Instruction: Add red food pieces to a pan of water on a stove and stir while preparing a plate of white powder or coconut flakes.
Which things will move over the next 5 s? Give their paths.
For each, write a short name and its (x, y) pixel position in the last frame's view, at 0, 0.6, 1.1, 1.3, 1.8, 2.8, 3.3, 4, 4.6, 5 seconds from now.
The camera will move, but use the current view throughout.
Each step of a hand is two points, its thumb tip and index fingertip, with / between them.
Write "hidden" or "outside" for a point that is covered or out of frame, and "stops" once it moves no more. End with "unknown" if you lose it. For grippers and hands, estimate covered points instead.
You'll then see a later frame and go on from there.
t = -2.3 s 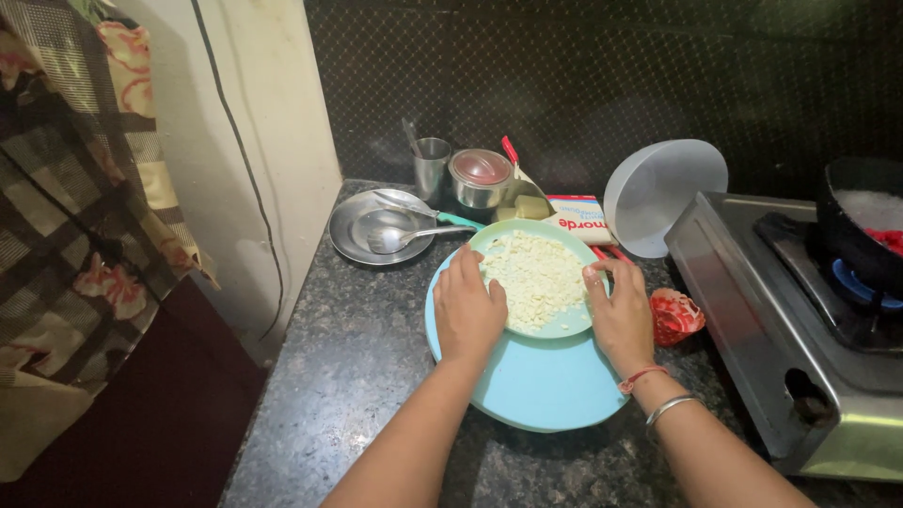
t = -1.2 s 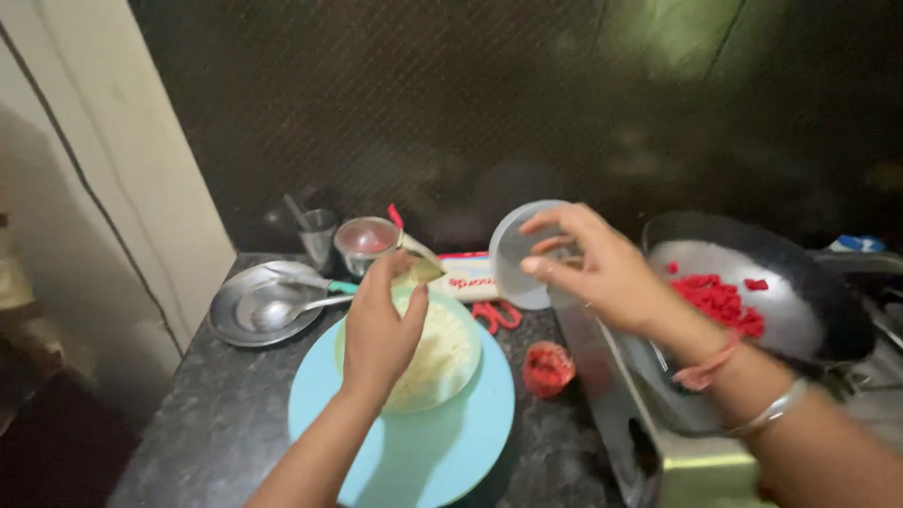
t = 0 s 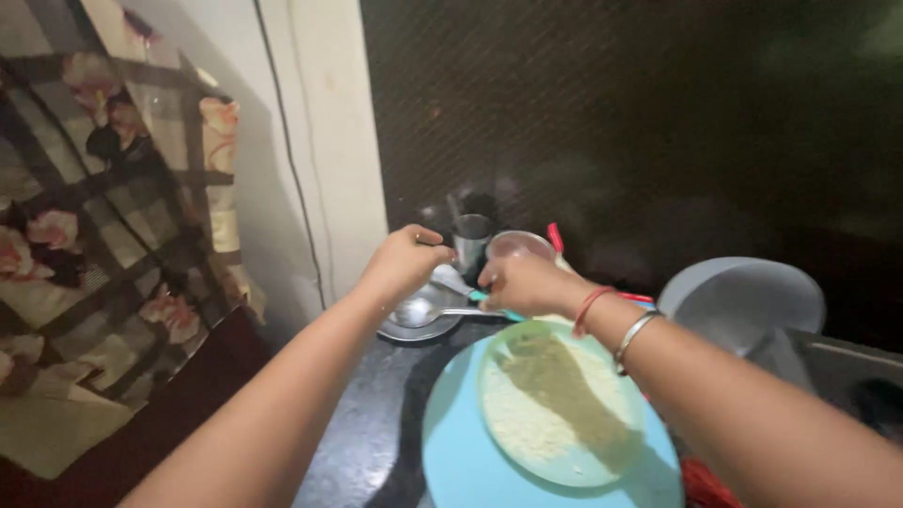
steel serving spoon: (418, 312) (426, 306) (721, 216) outside outside outside outside outside outside outside
left hand: (451, 256)/(435, 242) (419, 274)/(411, 261) (579, 233)/(579, 214) (771, 283)/(757, 250) outside outside outside outside outside outside
right hand: (483, 308)/(481, 284) (451, 318)/(451, 306) (795, 223)/(802, 214) outside outside outside outside outside outside outside

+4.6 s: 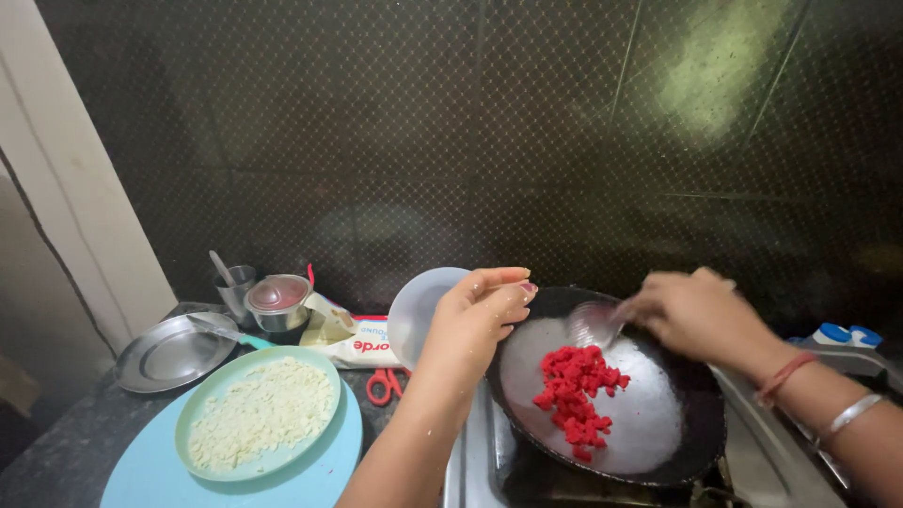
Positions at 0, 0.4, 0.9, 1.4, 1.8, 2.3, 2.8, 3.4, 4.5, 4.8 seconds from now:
steel serving spoon: (595, 323) (635, 333) (584, 404) (584, 390) (577, 370) (572, 357) (565, 365) (595, 330) (600, 338) (569, 350)
heap of red food pieces: (577, 391) (580, 420) (552, 409) (559, 390) (567, 401) (568, 403) (573, 403) (574, 391) stops
right hand: (631, 324)/(615, 313) (683, 326)/(673, 318) (616, 395)/(608, 404) (632, 372)/(615, 363) (626, 354)/(606, 342) (624, 357)/(601, 342) (618, 355)/(595, 340) (634, 338)/(622, 324) (645, 338)/(632, 328) (621, 341)/(606, 330)

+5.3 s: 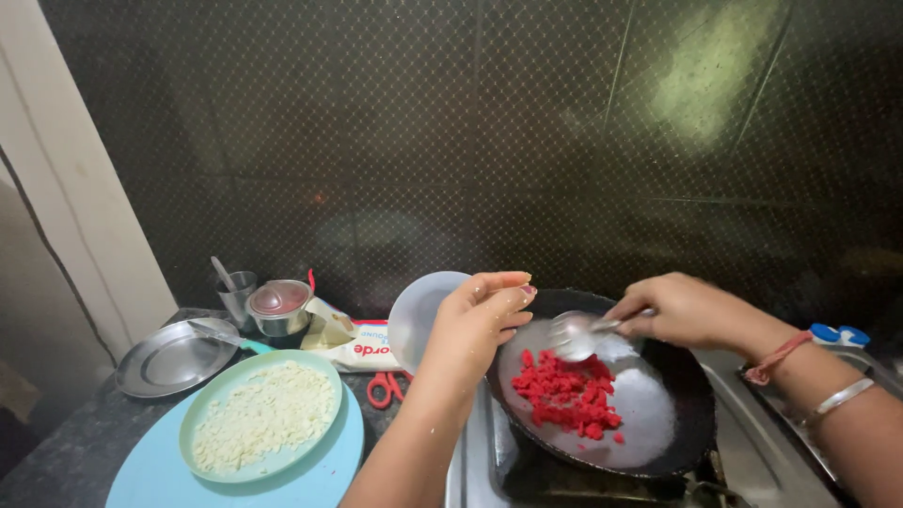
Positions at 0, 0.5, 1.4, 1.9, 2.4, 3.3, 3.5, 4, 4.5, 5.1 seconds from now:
steel serving spoon: (573, 336) (599, 386) (573, 335) stops
right hand: (625, 335)/(609, 321) (646, 359)/(628, 349) (581, 373)/(571, 360) (574, 391)/(572, 377) (582, 375)/(567, 352) (577, 366)/(576, 368) (580, 365)/(569, 367) (584, 371)/(579, 363) (588, 364)/(583, 355) (584, 360)/(594, 347)

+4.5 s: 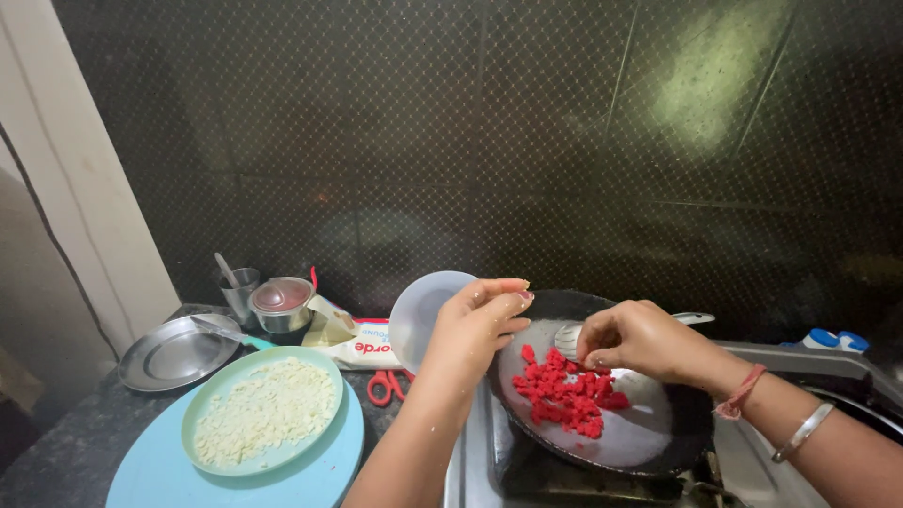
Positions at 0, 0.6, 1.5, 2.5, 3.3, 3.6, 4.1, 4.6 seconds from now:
steel serving spoon: (571, 337) (571, 337) (588, 343) (581, 395) (610, 354) (585, 383) (567, 360) (578, 395)
heap of red food pieces: (567, 394) (567, 394) (567, 394) (541, 392) (581, 404) (574, 398) (569, 396) (545, 395)
right hand: (586, 365)/(580, 356) (582, 362)/(592, 348) (634, 349)/(612, 322) (621, 383)/(611, 378) (653, 353)/(632, 345) (633, 372)/(615, 367) (618, 353)/(597, 341) (607, 387)/(600, 392)

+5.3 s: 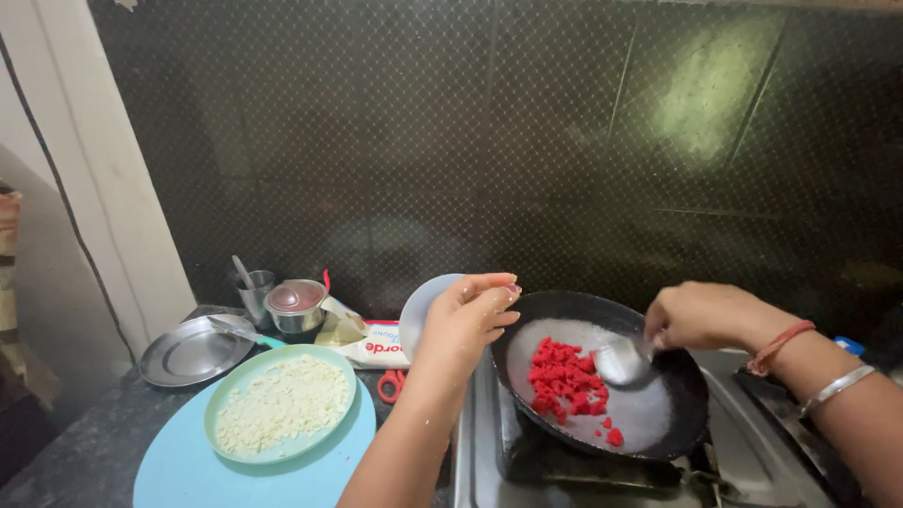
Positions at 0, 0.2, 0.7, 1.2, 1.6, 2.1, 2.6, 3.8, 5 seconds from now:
steel serving spoon: (622, 361) (560, 367) (583, 368) (554, 353) (581, 395) (569, 365) (580, 376) (576, 362) (579, 353)
heap of red food pieces: (566, 378) (569, 391) (568, 395) (572, 394) (569, 384) (571, 397) (566, 394) (570, 394) (575, 388)
right hand: (661, 352)/(652, 347) (608, 352)/(595, 340) (618, 363)/(608, 353) (599, 349)/(593, 339) (628, 375)/(613, 371) (608, 360)/(597, 355) (625, 372)/(612, 365) (616, 349)/(610, 341) (626, 346)/(610, 335)

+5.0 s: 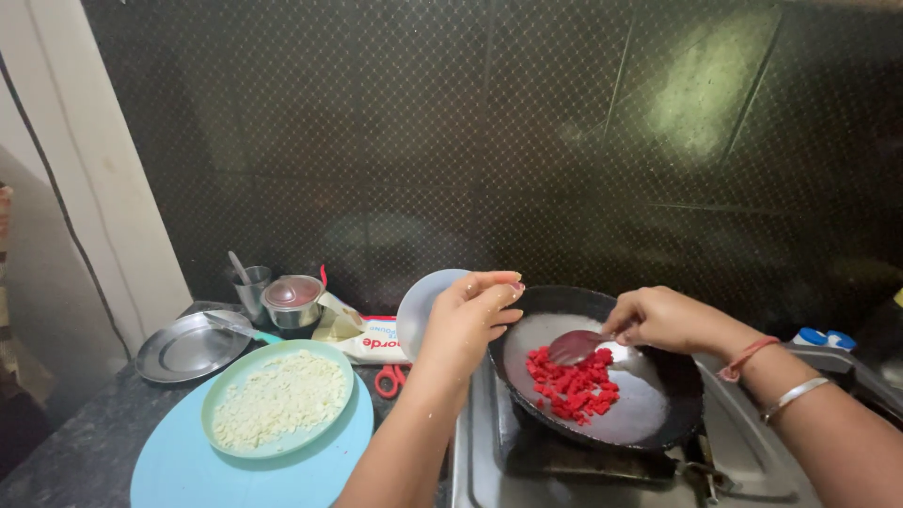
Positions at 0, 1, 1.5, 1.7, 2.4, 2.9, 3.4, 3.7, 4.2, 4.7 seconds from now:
steel serving spoon: (577, 347) (569, 318) (530, 243) (483, 230) (411, 345) (396, 338) (379, 337) (372, 337) stops
heap of red food pieces: (573, 382) (581, 365) stops
left hand: (510, 288)/(517, 280) (508, 288)/(515, 280) (464, 291)/(474, 283) (424, 297)/(436, 290) (205, 378)/(207, 368) (216, 381)/(215, 364) (227, 379)/(224, 362) stops
right hand: (624, 340)/(608, 330) (614, 319)/(605, 308) (574, 288)/(558, 263) (516, 286)/(506, 247) (409, 381)/(417, 359) (381, 380)/(391, 362) (363, 375)/(377, 364) (353, 373)/(375, 358) stops

